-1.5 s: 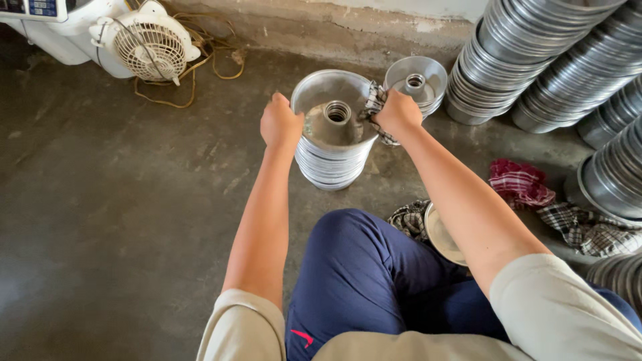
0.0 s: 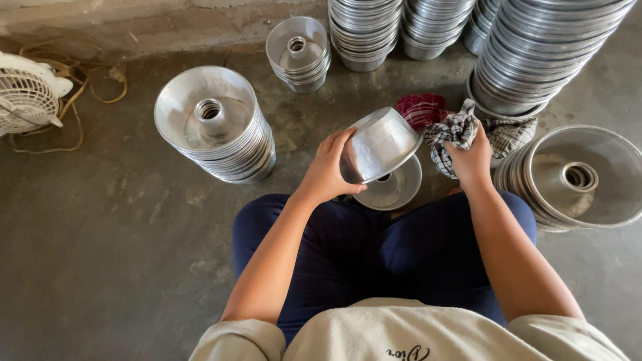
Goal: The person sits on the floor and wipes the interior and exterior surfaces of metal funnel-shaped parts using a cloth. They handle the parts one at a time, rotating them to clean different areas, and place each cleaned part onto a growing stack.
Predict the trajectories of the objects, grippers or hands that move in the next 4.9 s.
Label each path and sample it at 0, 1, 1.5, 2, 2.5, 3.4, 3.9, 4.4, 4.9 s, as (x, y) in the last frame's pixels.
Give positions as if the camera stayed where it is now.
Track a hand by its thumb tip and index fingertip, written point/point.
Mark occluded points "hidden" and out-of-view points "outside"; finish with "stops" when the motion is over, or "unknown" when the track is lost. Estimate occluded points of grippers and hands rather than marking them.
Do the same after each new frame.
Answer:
black-and-white checkered cloth: (451, 135) hidden hidden (366, 168) (371, 125) (359, 138) (365, 129) (378, 158) (361, 151)
aluminium tube cake pan: (382, 145) (370, 156) (360, 162) (353, 148) (388, 148) (351, 172) (379, 150) (361, 181) (342, 153)
left hand: (364, 190)/(353, 129) (366, 176)/(339, 132) (356, 175)/(329, 137) (323, 167)/(308, 137) (356, 169)/(331, 137) (321, 178)/(309, 139) (348, 175)/(321, 132) (315, 149)/(316, 137) (351, 154)/(351, 149)
right hand: (446, 143)/(459, 120) (356, 163)/(357, 145) (352, 162)/(350, 146) (368, 154)/(369, 157) (365, 130)/(342, 138) (355, 183)/(361, 154) (351, 138)/(335, 149) (371, 193)/(359, 166) (366, 167)/(372, 141)

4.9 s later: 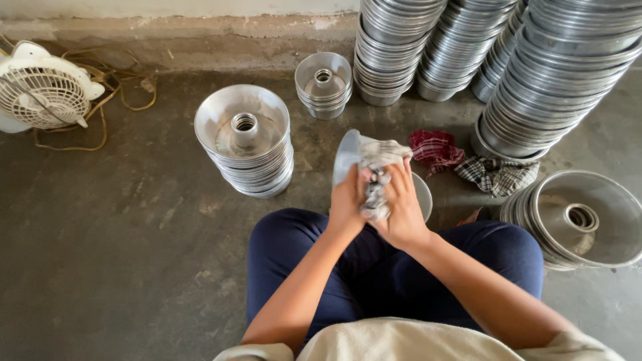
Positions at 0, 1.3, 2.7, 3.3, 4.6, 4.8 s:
black-and-white checkered cloth: (379, 172) (415, 175) (403, 190) (477, 193) (352, 132) (298, 118)
aluminium tube cake pan: (361, 172) (363, 172) (352, 166) (419, 169) (584, 223) (584, 223)
left hand: (370, 174)/(370, 169) (343, 171)/(352, 168) (342, 171)/(342, 162) (426, 222)/(434, 201) (287, 151)/(280, 134) (222, 138)/(202, 122)
right hand: (382, 187)/(391, 164) (405, 174)/(400, 176) (394, 193)/(406, 177) (468, 183)/(479, 172) (360, 138)/(361, 119) (299, 126)/(302, 110)

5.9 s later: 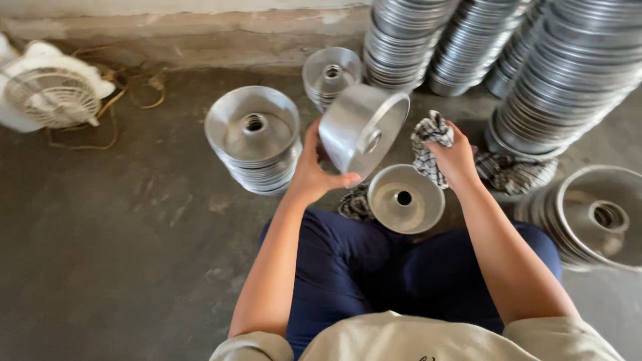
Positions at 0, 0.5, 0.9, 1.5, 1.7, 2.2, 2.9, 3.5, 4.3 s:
black-and-white checkered cloth: (430, 146) (469, 160) (439, 168) (396, 180) (373, 197) (386, 184) (386, 178) (435, 162) (446, 134)
aluminium tube cake pan: (363, 132) (403, 169) (404, 173) (395, 158) (400, 157) (387, 162) (406, 162) (405, 192) (410, 183)
left hand: (356, 181)/(321, 119) (391, 193)/(367, 152) (396, 185)/(370, 147) (380, 170)/(358, 134) (376, 166)/(352, 138) (375, 172)/(351, 134) (382, 180)/(357, 143) (367, 167)/(366, 167) (389, 174)/(392, 172)
right hand: (427, 141)/(433, 122) (493, 146)/(477, 146) (391, 165)/(388, 152) (400, 172)/(393, 169) (382, 181)/(371, 177) (393, 193)/(394, 179) (372, 177)/(363, 178) (442, 141)/(426, 138) (452, 137)/(436, 135)

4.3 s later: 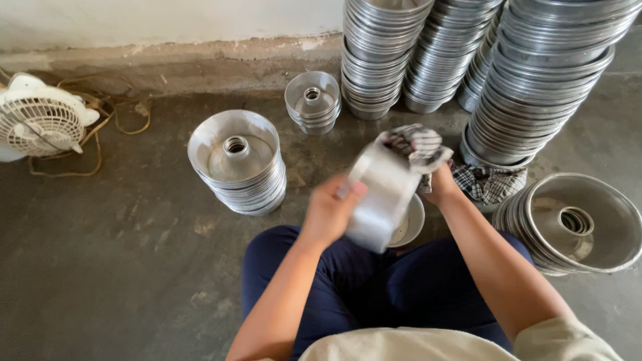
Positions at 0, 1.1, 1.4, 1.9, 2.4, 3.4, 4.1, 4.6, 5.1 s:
black-and-white checkered cloth: (417, 147) (426, 200) (434, 182) (421, 190) (609, 209) (549, 175) (281, 141) (281, 145) (315, 137)
aluminium tube cake pan: (381, 196) (379, 176) (392, 177) (370, 192) (544, 165) (577, 214) stops
aluminium tube cake pan: (234, 147) (234, 147) (234, 147) (234, 147) (234, 147) (234, 147) (235, 143) (234, 147) (264, 142)
stack of nested tube cake pans: (243, 173) (243, 173) (243, 173) (243, 173) (243, 173) (243, 173) (243, 173) (242, 181) (267, 181)
left hand: (359, 189)/(363, 186) (363, 184)/(366, 181) (379, 190)/(379, 190) (399, 229)/(390, 210) (481, 195)/(471, 164) (486, 168)/(485, 145) (211, 158)/(192, 148) (199, 156)/(190, 151) (225, 151)/(221, 148)
right hand: (422, 150)/(408, 148) (410, 173)/(393, 181) (434, 152)/(407, 153) (421, 187)/(416, 187) (619, 203)/(614, 198) (554, 180)/(564, 165) (296, 137)/(299, 131) (297, 142)/(300, 136) (318, 136)/(321, 132)

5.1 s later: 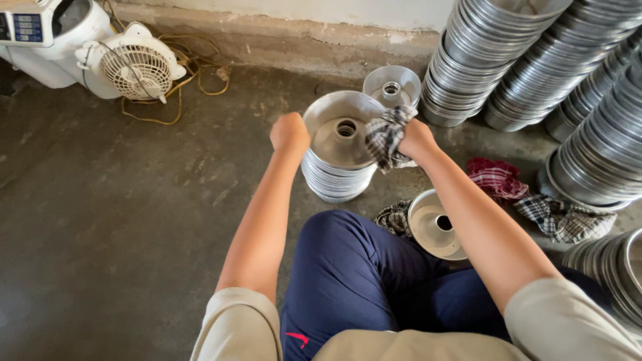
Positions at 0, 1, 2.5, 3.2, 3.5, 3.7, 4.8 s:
black-and-white checkered cloth: (388, 136) (555, 214) (459, 179) (448, 198) (427, 213) (447, 190) hidden
aluminium tube cake pan: (344, 129) (476, 182) (468, 188) (476, 173) (460, 179) (440, 196) (474, 193)
stack of nested tube cake pans: (338, 168) (367, 159) stops
left hand: (301, 131)/(297, 128) (445, 222)/(448, 161) (459, 195)/(433, 158) (449, 180)/(424, 143) (427, 181)/(412, 147) (421, 190)/(408, 158) (467, 223)/(442, 166)
right hand: (392, 136)/(395, 133) (567, 201)/(559, 194) (431, 200)/(427, 186) (455, 172)/(434, 179) (421, 209)/(417, 200) (448, 210)/(444, 196) (433, 194)/(427, 186)

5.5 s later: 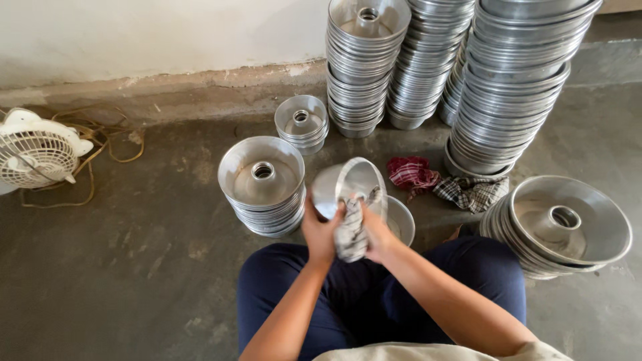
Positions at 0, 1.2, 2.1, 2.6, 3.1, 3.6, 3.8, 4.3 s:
black-and-white checkered cloth: (351, 229) (350, 250) (425, 163) (402, 186) (386, 201) (397, 200) (407, 213) (500, 231)
aluminium tube cake pan: (350, 196) (349, 203) (376, 217) (353, 205) (336, 186) (364, 226) (391, 215) (451, 186)
left hand: (344, 209)/(317, 188) (333, 213)/(311, 193) (349, 203)/(346, 214) (390, 223)/(379, 220) (317, 192)/(320, 183) (392, 260)/(394, 242) (380, 259)/(386, 254) (409, 210)/(411, 188)
right hand: (359, 199)/(342, 211) (351, 226)/(346, 230) (386, 171)/(397, 157) (385, 161)/(372, 156) (373, 200)/(375, 180) (375, 191)/(385, 187) (402, 214)/(415, 183) (490, 214)/(508, 197)

